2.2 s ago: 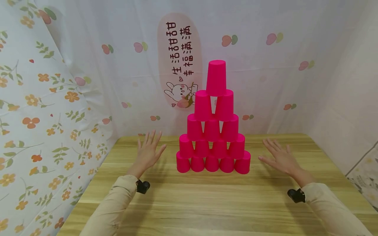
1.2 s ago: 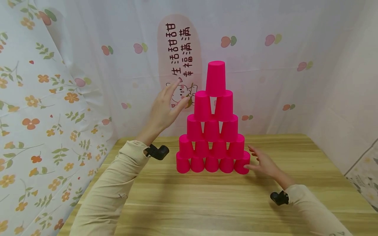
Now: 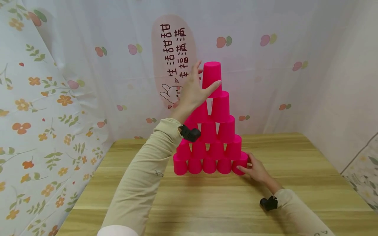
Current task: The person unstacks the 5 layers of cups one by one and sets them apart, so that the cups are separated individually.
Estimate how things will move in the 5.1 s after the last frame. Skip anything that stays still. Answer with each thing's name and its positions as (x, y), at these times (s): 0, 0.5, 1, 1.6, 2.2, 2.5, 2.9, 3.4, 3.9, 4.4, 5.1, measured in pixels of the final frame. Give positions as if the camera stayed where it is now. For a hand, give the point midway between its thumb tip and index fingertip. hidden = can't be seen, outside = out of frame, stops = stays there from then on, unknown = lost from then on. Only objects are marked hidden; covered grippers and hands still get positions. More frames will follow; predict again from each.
pink plastic cup: (212, 79) (212, 79) (205, 70) (158, 81) (126, 114) (119, 130) (125, 142) (128, 153) (127, 153) (123, 150) (123, 150)
left hand: (212, 71) (214, 71) (207, 62) (161, 73) (127, 110) (120, 126) (127, 143) (130, 155) (130, 155) (128, 138) (170, 108)

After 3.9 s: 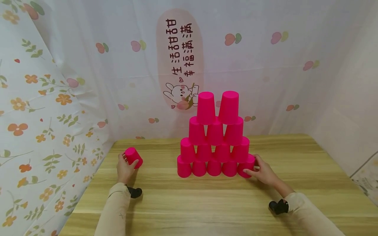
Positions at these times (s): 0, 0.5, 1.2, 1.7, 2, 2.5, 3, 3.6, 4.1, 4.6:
pink plastic cup: (206, 108) (206, 108) (206, 108) (206, 108) (206, 108) (207, 108) (193, 102) (156, 123) (144, 139) (145, 154)
left hand: (133, 157) (131, 139) (176, 108) (204, 95) (207, 99) (208, 101) (192, 96) (154, 118) (142, 137) (145, 151)

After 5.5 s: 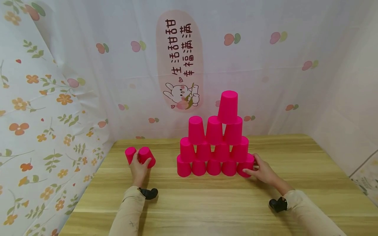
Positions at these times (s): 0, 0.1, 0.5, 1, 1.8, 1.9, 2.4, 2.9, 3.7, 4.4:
pink plastic cup: (228, 107) (228, 107) (228, 107) (228, 107) (228, 107) (228, 107) (228, 107) (229, 107) (216, 97) (145, 116)
left hand: (146, 155) (146, 155) (146, 149) (156, 130) (208, 104) (211, 101) (230, 97) (231, 101) (215, 90) (142, 110)

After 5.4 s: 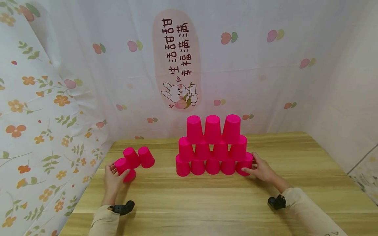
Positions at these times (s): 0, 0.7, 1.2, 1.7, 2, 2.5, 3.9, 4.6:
pink plastic cup: (194, 129) (194, 129) (194, 129) (194, 129) (194, 129) (194, 129) (186, 128) (145, 149)
left hand: (122, 167) (123, 169) (121, 165) (134, 145) (155, 136) (185, 125) (184, 126) (145, 148)

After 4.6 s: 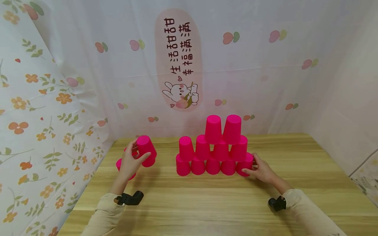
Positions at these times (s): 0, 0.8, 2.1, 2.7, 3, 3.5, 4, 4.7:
pink plastic cup: (146, 147) (141, 169) stops
pink plastic cup: (213, 129) (213, 129) (213, 129) (213, 129) (213, 129) (213, 129) (213, 129) (193, 127)
left hand: (146, 147) (140, 168) (147, 145) (187, 127) (204, 124) (216, 123) (216, 124) (194, 122)

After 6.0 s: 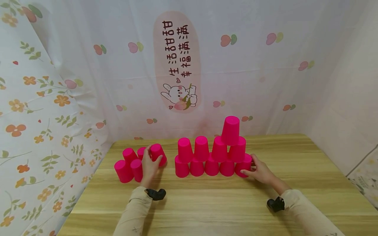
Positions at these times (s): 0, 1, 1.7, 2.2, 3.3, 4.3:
pink plastic cup: (230, 130) (230, 130) (230, 130) (230, 130) (231, 130) (199, 133)
left hand: (158, 151) (159, 153) (169, 125) (205, 117) (235, 126) (199, 129)

